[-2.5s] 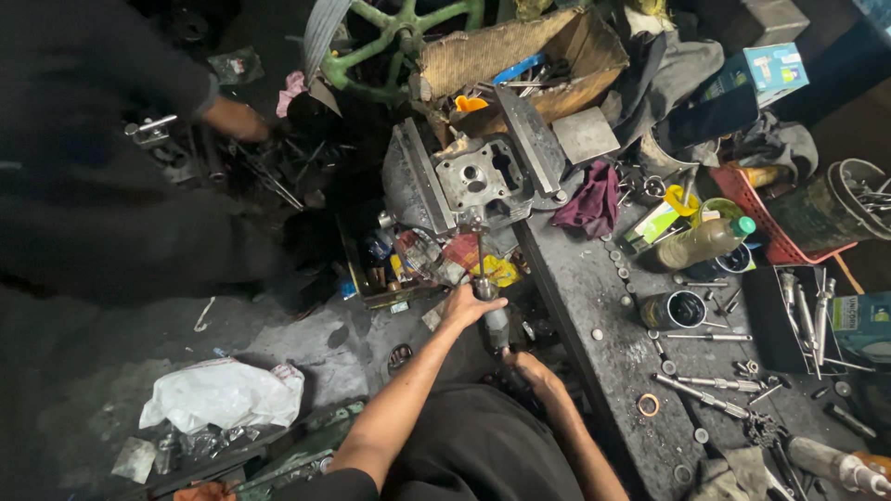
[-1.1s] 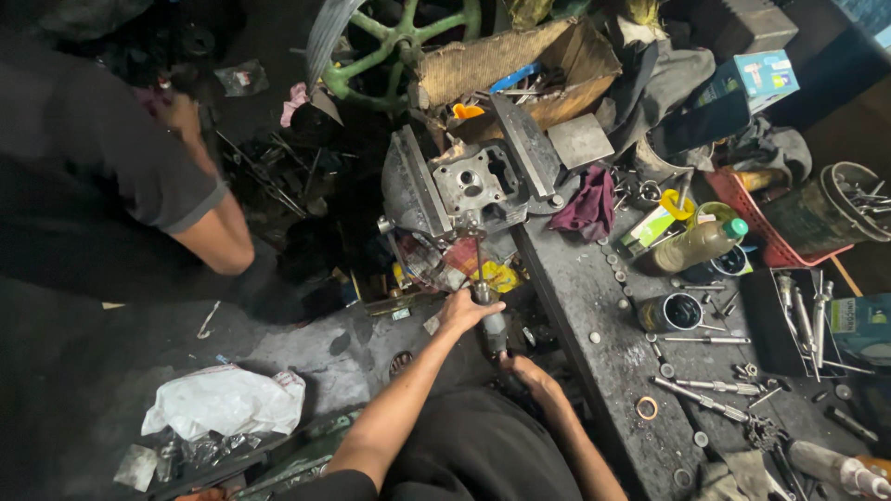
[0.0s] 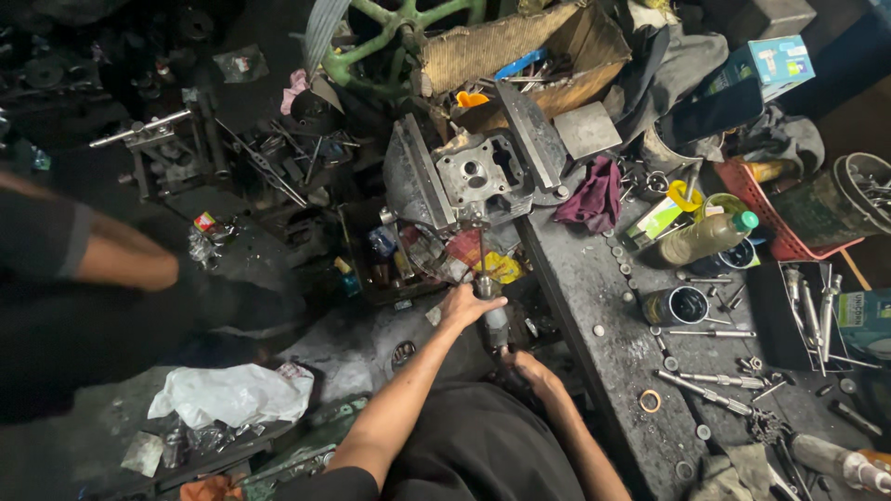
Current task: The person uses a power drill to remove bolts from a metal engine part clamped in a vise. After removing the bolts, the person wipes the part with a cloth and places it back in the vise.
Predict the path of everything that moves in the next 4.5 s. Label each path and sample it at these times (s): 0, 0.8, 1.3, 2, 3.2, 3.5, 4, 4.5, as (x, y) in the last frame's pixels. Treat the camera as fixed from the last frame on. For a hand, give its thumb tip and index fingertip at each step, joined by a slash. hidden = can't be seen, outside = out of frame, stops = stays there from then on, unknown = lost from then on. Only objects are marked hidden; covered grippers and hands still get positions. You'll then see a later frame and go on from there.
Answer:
left hand: (505, 304)/(479, 294) (505, 303)/(475, 288) (505, 301)/(477, 289) (502, 302)/(480, 287) (503, 300)/(479, 285) (503, 302)/(477, 287) (506, 302)/(483, 288) (503, 301)/(499, 293)

